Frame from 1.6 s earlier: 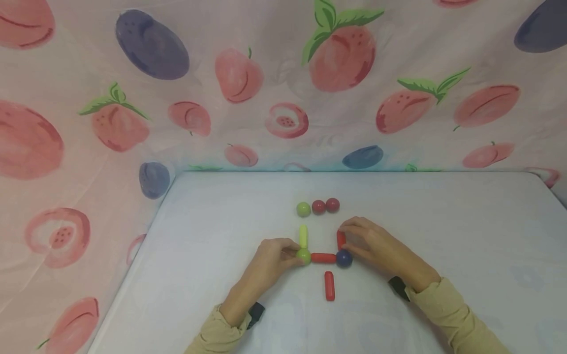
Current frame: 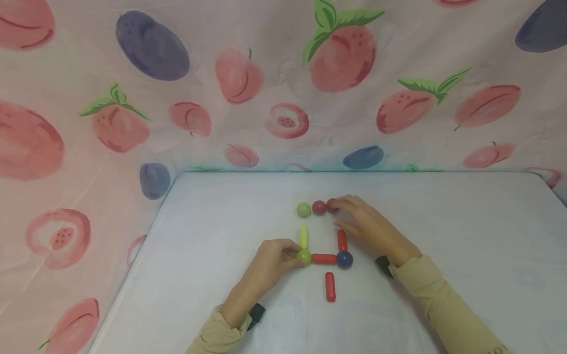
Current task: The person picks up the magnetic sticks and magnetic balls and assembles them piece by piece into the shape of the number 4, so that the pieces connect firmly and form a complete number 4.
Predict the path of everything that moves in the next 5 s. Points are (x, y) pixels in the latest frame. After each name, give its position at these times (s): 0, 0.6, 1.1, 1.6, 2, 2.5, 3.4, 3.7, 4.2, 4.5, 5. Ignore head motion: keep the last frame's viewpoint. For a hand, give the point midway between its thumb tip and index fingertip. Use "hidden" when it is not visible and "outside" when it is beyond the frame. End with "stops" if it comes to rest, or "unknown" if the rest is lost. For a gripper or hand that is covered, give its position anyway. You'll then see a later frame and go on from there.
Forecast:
red magnetic ball: (332, 206) (333, 205) (333, 206) (333, 207) (334, 207) (334, 207) (329, 205) (325, 206) (315, 212) (312, 216) (308, 220)
right hand: (335, 217) (335, 211) (334, 210) (333, 210) (334, 211) (334, 210) (327, 211) (323, 212) (314, 218) (310, 221) (307, 225)

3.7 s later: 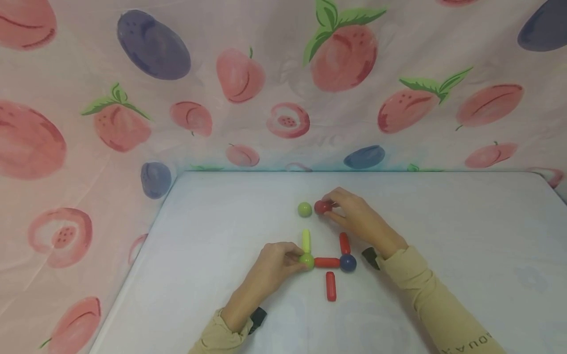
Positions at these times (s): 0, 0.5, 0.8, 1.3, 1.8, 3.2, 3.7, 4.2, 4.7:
red magnetic ball: (326, 206) (316, 212) (312, 216) (309, 220) (308, 221) stops
right hand: (324, 211) (314, 217) (311, 220) (308, 224) (307, 225) (308, 228) (308, 227) (313, 220) (317, 216)

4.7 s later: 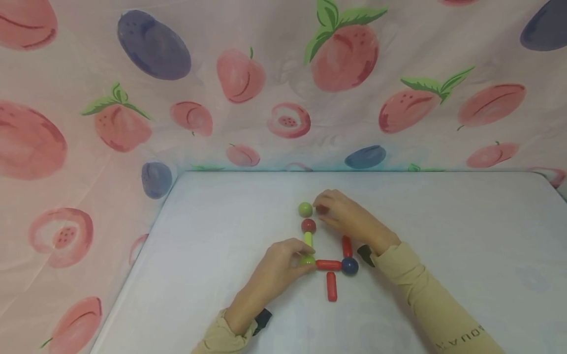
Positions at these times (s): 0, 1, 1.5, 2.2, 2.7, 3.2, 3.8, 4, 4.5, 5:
red magnetic ball: (322, 208) (324, 210) (328, 210) (332, 211) (337, 215) (341, 222) stops
left hand: (316, 260) (338, 263) (347, 266) stops
right hand: (318, 216) (322, 214) (327, 214) (330, 215) (336, 216) (339, 222) stops

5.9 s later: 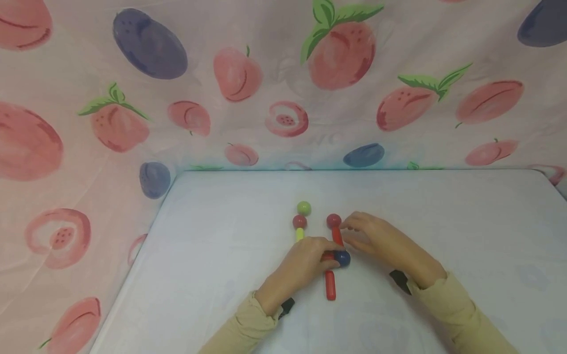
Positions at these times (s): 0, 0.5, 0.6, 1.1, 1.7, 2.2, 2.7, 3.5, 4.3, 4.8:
red magnetic stick: (330, 285) (330, 285) (330, 285) (330, 285) (330, 285) (330, 285) (330, 285) (335, 285) (343, 278) (344, 277)
right hand: (344, 238) (347, 249) (346, 252) (345, 263) (338, 276) (332, 284) (332, 285) (337, 285) (343, 276) (345, 276)

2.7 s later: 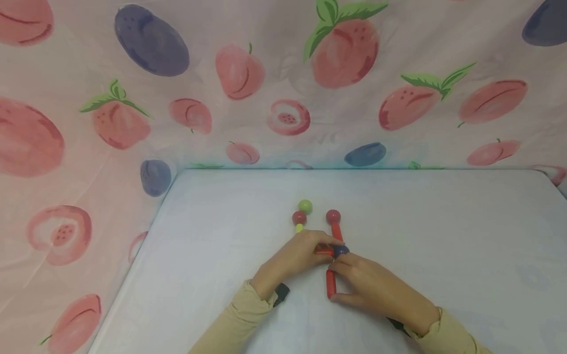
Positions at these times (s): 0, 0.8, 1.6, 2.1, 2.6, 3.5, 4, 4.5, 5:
red magnetic stick: (331, 284) (336, 284) (344, 277) stops
right hand: (332, 284) (338, 284) (344, 275) (346, 275) (346, 275) (345, 274) (346, 268) (345, 253) (340, 237)

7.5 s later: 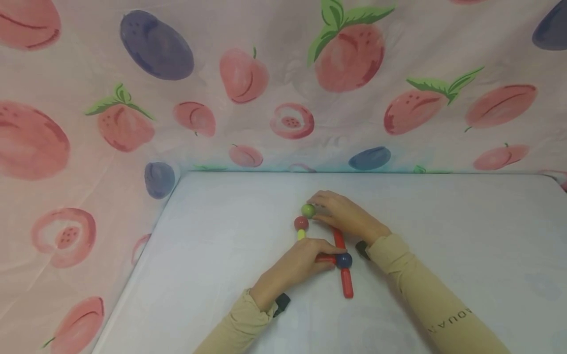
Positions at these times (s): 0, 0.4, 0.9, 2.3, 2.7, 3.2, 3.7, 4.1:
green magnetic ball: (308, 210) (308, 211) (309, 211) (318, 209) (324, 209) (331, 209) (338, 213) (346, 220)
right hand: (313, 214) (313, 215) (313, 215) (322, 211) (326, 212) (333, 213) (342, 217) (349, 225)

